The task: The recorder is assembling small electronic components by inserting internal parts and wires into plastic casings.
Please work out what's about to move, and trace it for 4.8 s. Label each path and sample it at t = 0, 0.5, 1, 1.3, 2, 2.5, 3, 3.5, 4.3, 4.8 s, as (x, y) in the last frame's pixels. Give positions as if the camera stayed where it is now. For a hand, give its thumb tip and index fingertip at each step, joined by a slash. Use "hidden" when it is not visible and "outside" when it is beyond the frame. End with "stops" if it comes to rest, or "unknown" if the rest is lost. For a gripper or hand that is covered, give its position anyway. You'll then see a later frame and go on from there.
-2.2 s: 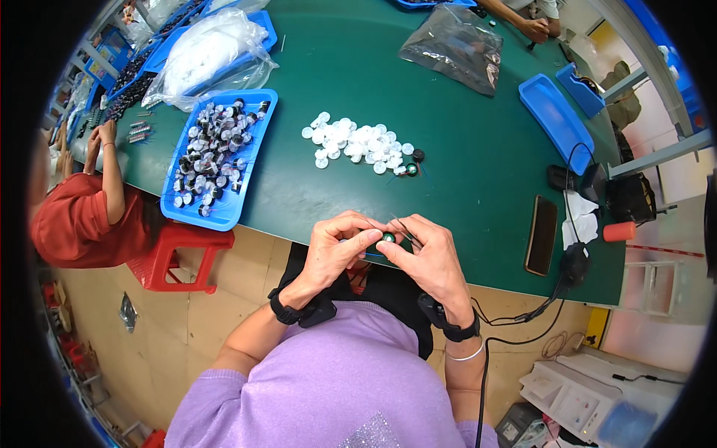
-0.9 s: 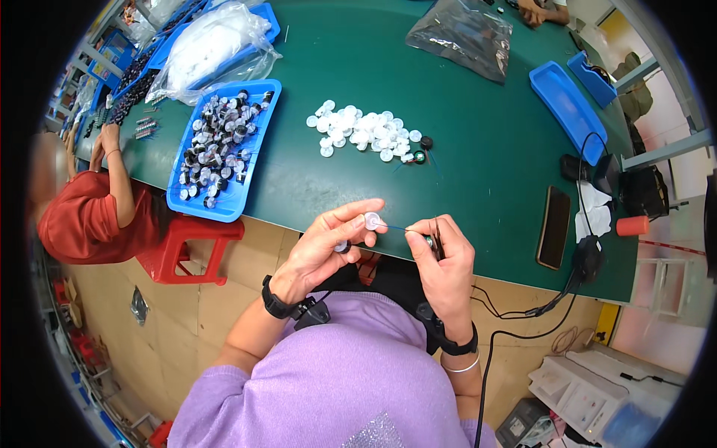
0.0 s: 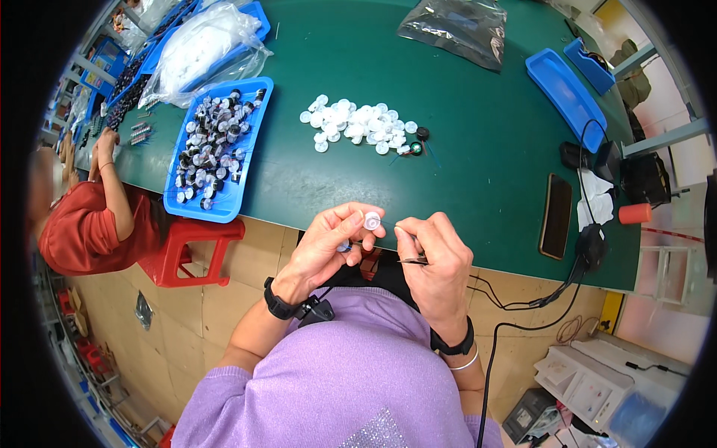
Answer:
metal tweezers: (414, 261) (407, 264) (398, 252) (402, 245) (407, 238) (398, 240) (401, 235) (421, 229) (433, 228) (437, 236)
white round plastic cap: (372, 221) (376, 224) (377, 220) (379, 220) (375, 223) (378, 221) (381, 218) (380, 241) (393, 224) (397, 229)
black round wired component: hidden hidden hidden (409, 235) (404, 231) (400, 233) (397, 227) (381, 258) (384, 230) (384, 230)
left hand: (358, 212)/(379, 213) (363, 215)/(382, 216) (366, 217)/(380, 218) (369, 218)/(377, 215) (363, 211)/(375, 217) (366, 215)/(377, 219) (376, 224)/(375, 213) (374, 235)/(379, 234) (376, 229)/(380, 217) (375, 229)/(386, 219)
right hand: (403, 233)/(405, 229) (400, 231)/(401, 231) (389, 227)/(393, 221) (388, 227)/(398, 223) (389, 226)/(398, 222) (388, 228)/(394, 222) (386, 229)/(399, 221) (386, 235)/(386, 235) (397, 226)/(393, 215) (403, 235)/(401, 220)

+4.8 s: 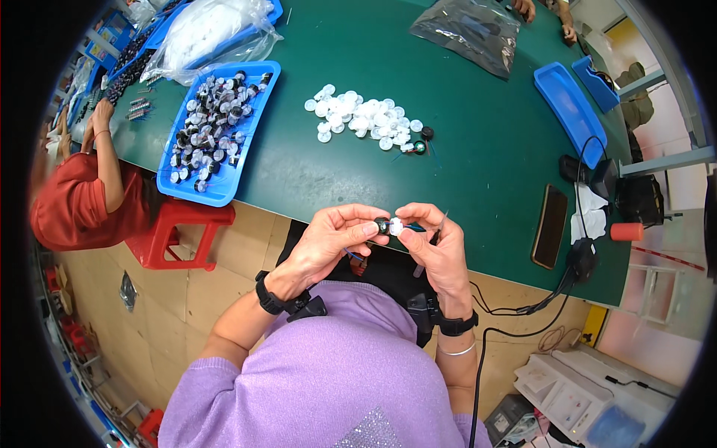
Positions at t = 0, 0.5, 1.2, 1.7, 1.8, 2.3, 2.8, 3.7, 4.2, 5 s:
white round plastic cap: (395, 226) (392, 226) (387, 225) (391, 225) (391, 224) (391, 223) (388, 221) (366, 207) hidden hidden
black round wired component: (382, 226) (382, 227) (380, 224) (385, 224) (384, 222) (386, 224) (382, 221) (365, 202) hidden hidden
assembled black and white wired unit: hidden hidden hidden hidden hidden (357, 244) (357, 248) (333, 217) (318, 198) hidden
left hand: (374, 224)/(384, 215) (375, 227)/(382, 216) (377, 233)/(382, 218) (381, 220)/(388, 217) (381, 224)/(386, 221) (380, 216)/(385, 225) (377, 215)/(385, 220) (366, 208)/(370, 198) (336, 172)/(351, 171) (355, 176)/(368, 171)
right hand: (402, 232)/(400, 217) (396, 230)/(395, 219) (389, 230)/(390, 225) (397, 229)/(396, 222) (396, 227)/(395, 224) (398, 228)/(396, 216) (391, 226)/(390, 214) (416, 216)/(416, 220) (393, 156)/(399, 144) (377, 157)/(388, 145)

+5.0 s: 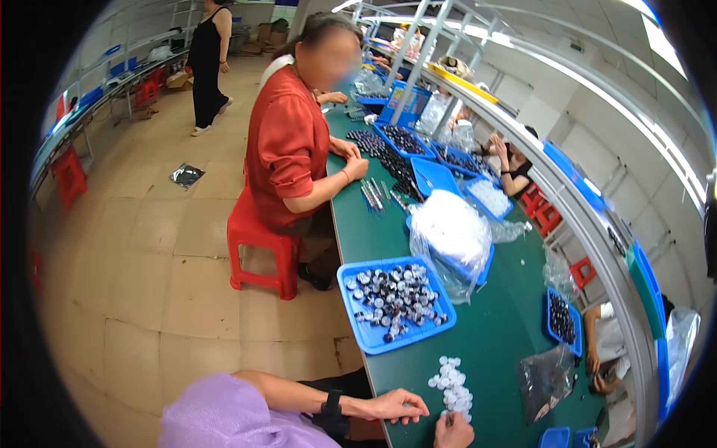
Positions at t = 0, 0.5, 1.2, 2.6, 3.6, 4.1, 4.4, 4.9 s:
right hand: (442, 416)/(450, 415) (428, 412)/(425, 411) (431, 426)/(429, 421) (429, 422)/(416, 427) (420, 423)/(419, 419) (416, 420)/(418, 418) (418, 420)/(422, 416) outside

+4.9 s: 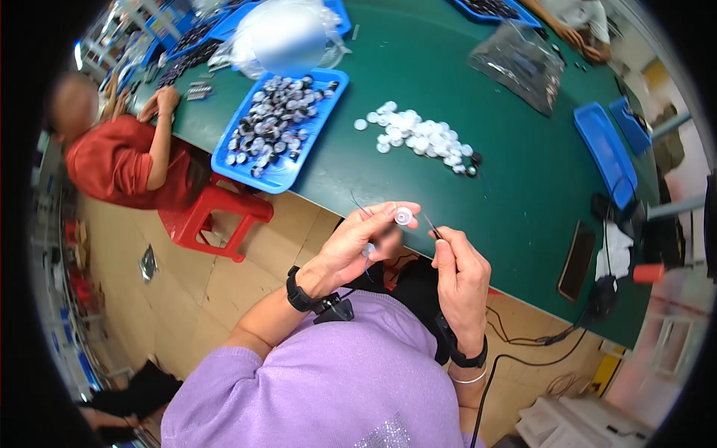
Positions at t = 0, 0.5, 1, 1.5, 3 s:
metal tweezers: (435, 230) (435, 233) (429, 232) (426, 225) (460, 238)
white round plastic cap: (403, 215) (420, 219) (413, 219) (412, 218) hidden
assembled black and white wired unit: (369, 250) (384, 251) (381, 246) (382, 243) hidden
left hand: (392, 206)/(414, 208) (411, 213)/(426, 210) (404, 215)/(419, 212) (406, 215)/(420, 211) (425, 232)/(432, 220)
right hand: (442, 243)/(440, 234) (440, 243)/(443, 231) (437, 243)/(439, 232) (436, 243)/(437, 230) (433, 229)/(431, 231)

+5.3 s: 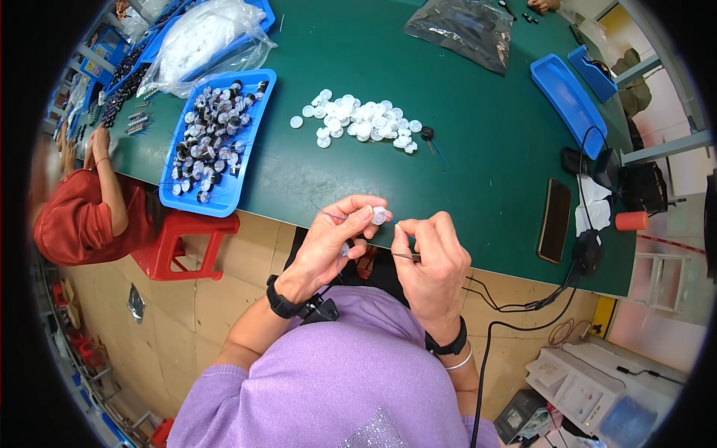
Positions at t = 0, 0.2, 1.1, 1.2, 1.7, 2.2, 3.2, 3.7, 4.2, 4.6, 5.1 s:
metal tweezers: (409, 256) (406, 259) (409, 259) (409, 258) (400, 257) (423, 241) (407, 224) (409, 232) (402, 234) (419, 233) (431, 231)
white round plastic cap: (380, 215) (381, 217) (383, 220) (383, 221) (383, 224) (394, 219) (379, 212) (377, 214) stops
black round wired component: hidden hidden hidden hidden hidden hidden (403, 216) (405, 224) (403, 228) (397, 228) (390, 228)
right hand: (403, 231)/(408, 233) (399, 232)/(404, 232) (400, 233)/(405, 235) (401, 233)/(406, 235) (394, 232)/(401, 232) (406, 225)/(409, 225) (392, 216)/(396, 216) (391, 221)/(398, 219) (389, 222)/(394, 220) (388, 227)/(392, 229) (395, 225)/(398, 214)

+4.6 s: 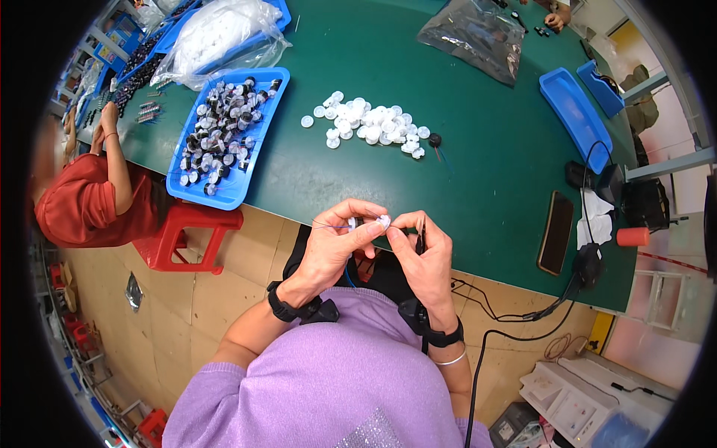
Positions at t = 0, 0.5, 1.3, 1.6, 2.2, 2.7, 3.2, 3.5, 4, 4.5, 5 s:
metal tweezers: (421, 237) (433, 236) (444, 235) (442, 248) (441, 243) (440, 244) (435, 251) (432, 249) (436, 249) (442, 238) (431, 250)
white round plastic cap: (384, 221) (381, 221) (395, 228) (393, 230) (402, 236) (403, 236) (396, 239) (396, 238) (401, 239) (399, 230) (396, 239)
black round wired component: (400, 231) (393, 230) (391, 233) (384, 225) (389, 238) (390, 237) (388, 236) (390, 236) (394, 239) (393, 232) (390, 239)
assembled black and white wired unit: hidden hidden (357, 251) (350, 253) hidden hidden hidden hidden (357, 266) stops
left hand: (376, 227)/(380, 214) (375, 228)/(381, 209) (373, 213)/(394, 232) (378, 221)/(389, 222) (381, 236)/(392, 224) (382, 239)/(392, 228) (387, 238)/(391, 233) (388, 238)/(391, 234) (390, 234)/(398, 238) (386, 222)/(392, 238) (384, 231)/(388, 242)
right hand: (391, 230)/(395, 232) (398, 228)/(402, 218) (414, 223)/(410, 225) (405, 246)/(408, 221) (408, 242)/(407, 225) (408, 243)/(405, 227) (403, 245)/(401, 231) (401, 243)/(400, 233) (408, 246)/(404, 229) (408, 234)/(406, 219) (406, 244)/(401, 232)

